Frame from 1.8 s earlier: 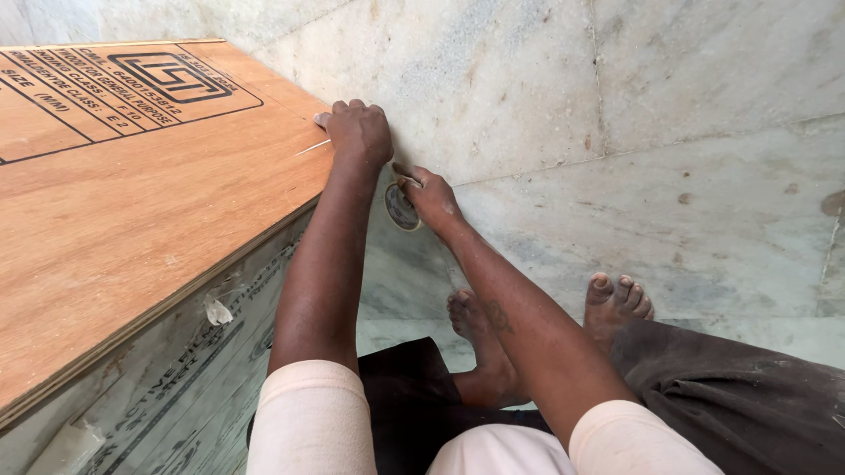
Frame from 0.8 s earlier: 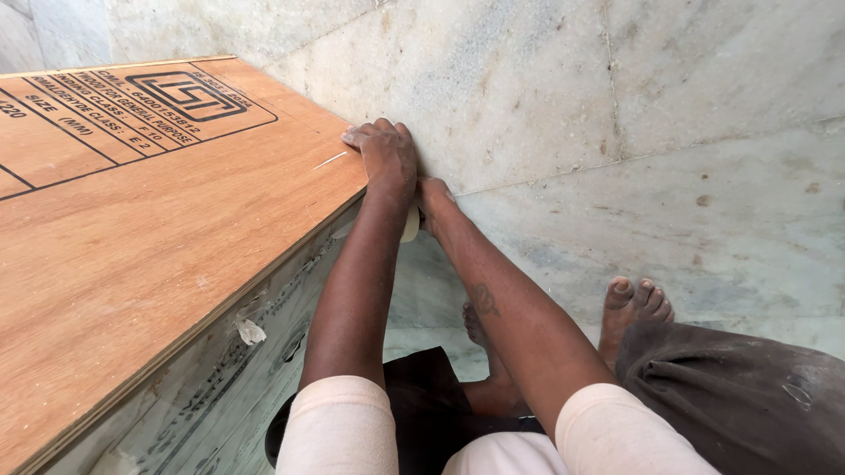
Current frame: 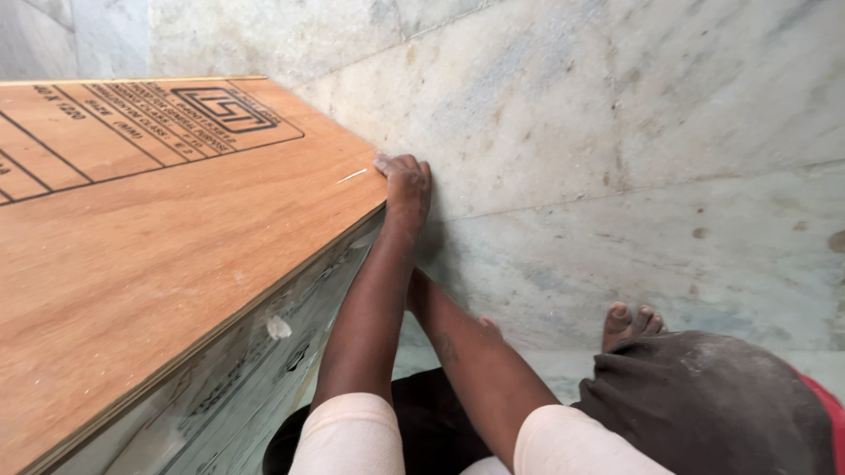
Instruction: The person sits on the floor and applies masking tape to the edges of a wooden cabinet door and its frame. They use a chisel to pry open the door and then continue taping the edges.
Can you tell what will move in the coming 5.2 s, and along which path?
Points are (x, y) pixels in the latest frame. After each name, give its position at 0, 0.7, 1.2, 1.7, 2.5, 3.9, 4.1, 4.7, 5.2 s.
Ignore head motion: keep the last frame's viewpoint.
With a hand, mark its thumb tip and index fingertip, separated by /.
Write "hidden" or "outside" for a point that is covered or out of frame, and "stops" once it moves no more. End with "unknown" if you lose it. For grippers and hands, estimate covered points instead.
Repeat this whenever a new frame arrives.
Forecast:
roll of masking tape: (424, 265) (427, 289) (443, 281) (421, 219) (415, 208) outside outside (83, 323) outside
left hand: (416, 176)/(405, 159) (419, 169)/(386, 146) (390, 160)/(375, 137) (380, 249)/(381, 248) (387, 247)/(385, 243) outside outside outside outside
right hand: (374, 230)/(364, 230) (406, 269)/(409, 274) (424, 254)/(424, 260) (406, 220)/(426, 200) (395, 213)/(417, 196) outside outside (150, 333)/(119, 334) outside

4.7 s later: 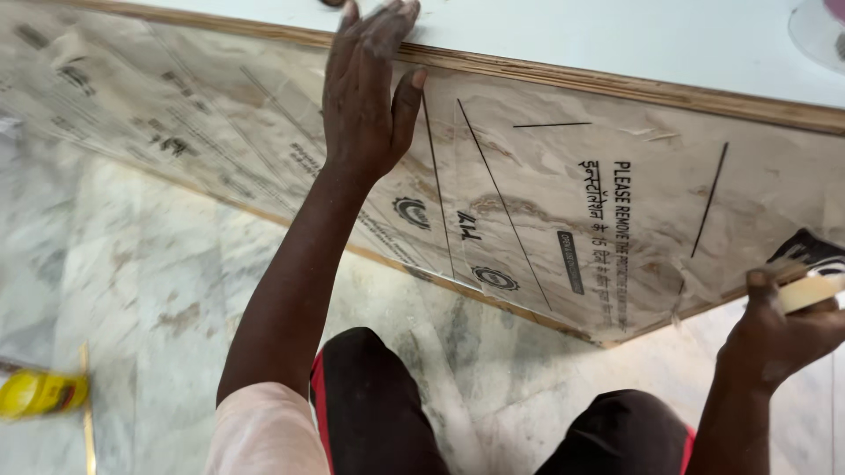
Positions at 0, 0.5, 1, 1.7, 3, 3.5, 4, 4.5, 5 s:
roll of masking tape: (808, 292) (569, 225) (494, 174) (522, 156) (483, 252) (468, 303) (476, 311) (599, 282) (794, 235)
left hand: (419, 68)/(411, 25) (412, 67)/(417, 28) (406, 79)/(404, 41) (397, 72)/(402, 49) unknown
right hand: (750, 288)/(778, 290) (534, 215)/(562, 219) (464, 167)/(480, 158) (480, 145)/(500, 136) (448, 261)/(462, 253) (454, 297)/(475, 291) (463, 320)/(484, 296) (552, 286)/(621, 266) (701, 222)/(741, 199)

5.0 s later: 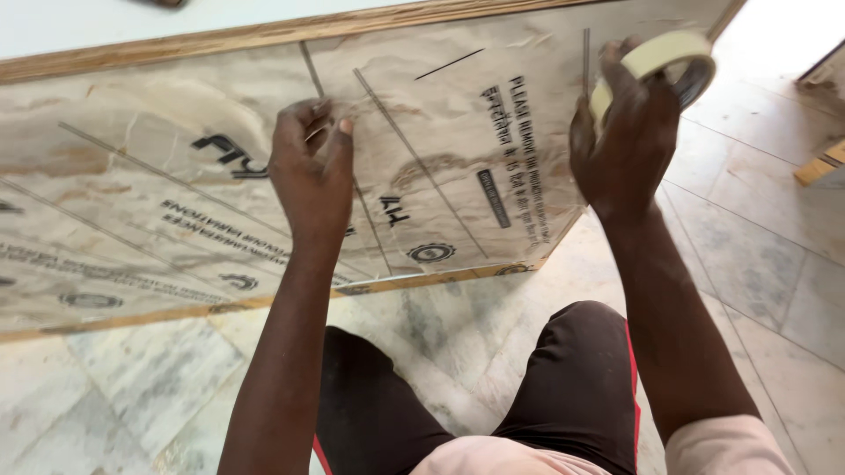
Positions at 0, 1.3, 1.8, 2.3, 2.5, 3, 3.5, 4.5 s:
roll of masking tape: (659, 73) hidden hidden outside outside outside outside outside
wooden-handled chisel: (165, 3) (165, 3) (165, 3) (165, 3) (165, 3) (165, 3) (165, 3) outside
left hand: (343, 122)/(322, 107) (379, 112)/(352, 99) (358, 132)/(334, 116) (344, 120)/(328, 108) (346, 119)/(333, 108) (355, 129)/(327, 113) (333, 114)/(319, 103) (155, 56)/(113, 16)
right hand: (591, 98)/(618, 60) (623, 32)/(626, 4) (621, 35)/(626, 19) outside outside outside outside outside

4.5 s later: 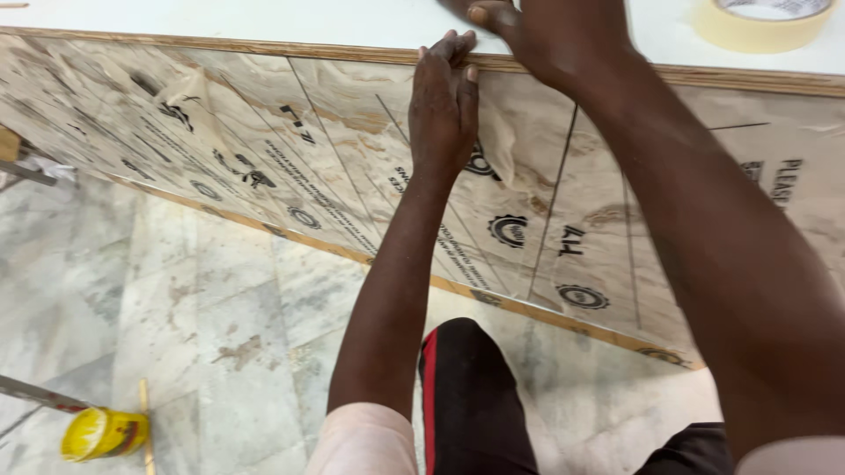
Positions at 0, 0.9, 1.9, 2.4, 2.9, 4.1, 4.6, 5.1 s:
wooden-handled chisel: (462, 7) (572, 148) (534, 242) (541, 232) (545, 214) (537, 273) (511, 259) (528, 248)
left hand: (469, 71)/(457, 39) (512, 151)/(513, 106) (546, 197)/(564, 192) (555, 183)/(570, 181) (558, 164)/(567, 169) (569, 253)/(567, 251) (530, 240)/(523, 208) (551, 221)/(537, 183)
right hand: (478, 19)/(502, 0) (492, 242)/(524, 172) (519, 314)/(514, 274) (530, 299)/(525, 263) (545, 260)/(523, 238) (544, 314)/(534, 315) (596, 213)/(599, 192) (556, 219)/(557, 185)

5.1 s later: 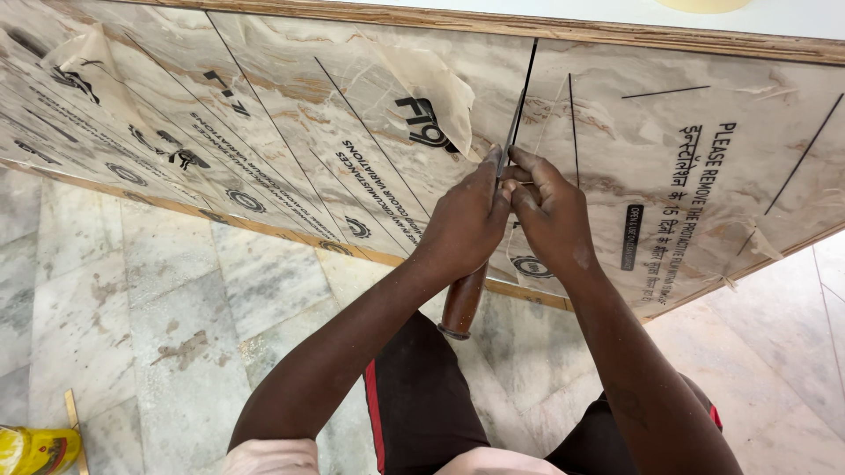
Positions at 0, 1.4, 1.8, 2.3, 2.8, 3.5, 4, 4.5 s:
wooden-handled chisel: (486, 218) (484, 192) (477, 213) (436, 228) (440, 232) (392, 314) (404, 324) (414, 326)
marble-patterned cabinet door with Hindi notice: (654, 195) (654, 195) (656, 202) (648, 222) (615, 245) (772, 409) (790, 420) (790, 420)
left hand: (508, 188)/(493, 149) (504, 156)/(496, 151) (497, 175)/(496, 161) (454, 216)/(450, 208) (435, 245)/(440, 226) (388, 328)/(393, 304) (395, 333)/(398, 323) (402, 334)/(407, 322)
right hand: (513, 187)/(513, 151) (580, 126)/(577, 108) (654, 88)/(637, 75) (657, 143)/(641, 119) (638, 194)/(664, 167) (606, 435)/(623, 442) outside outside

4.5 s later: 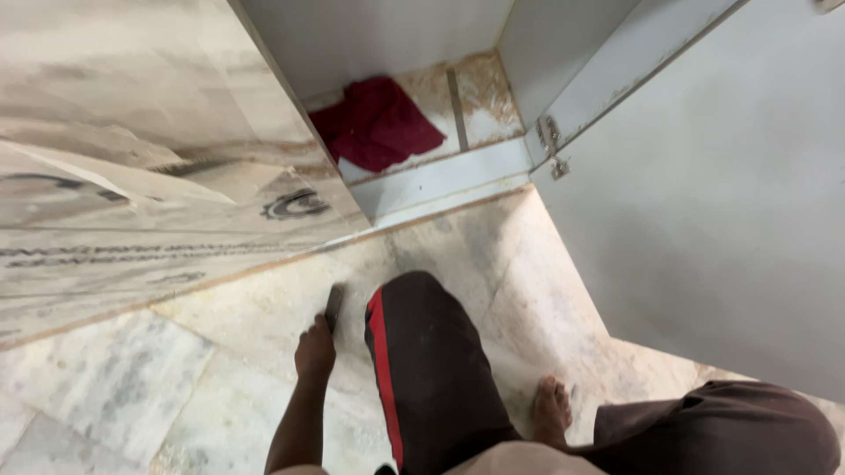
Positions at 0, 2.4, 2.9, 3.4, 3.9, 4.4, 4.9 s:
roll of masking tape: hidden hidden (512, 223) (534, 253) (532, 246) (523, 236) (526, 226)
wooden-handled chisel: (330, 317) (310, 400) (310, 400) (310, 400) hidden hidden hidden
marble-patterned cabinet door with F19 logo: (152, 158) (152, 158) (152, 158) (152, 158) (249, 196) (257, 222) (257, 222)
left hand: (323, 335)/(319, 318) (205, 393)/(182, 416) unknown
right hand: (551, 374)/(554, 373) (542, 163)/(536, 156) (544, 231)/(535, 230) (548, 265)/(547, 256) (540, 241)/(537, 241) (525, 239)/(524, 239) (528, 236)/(526, 234)

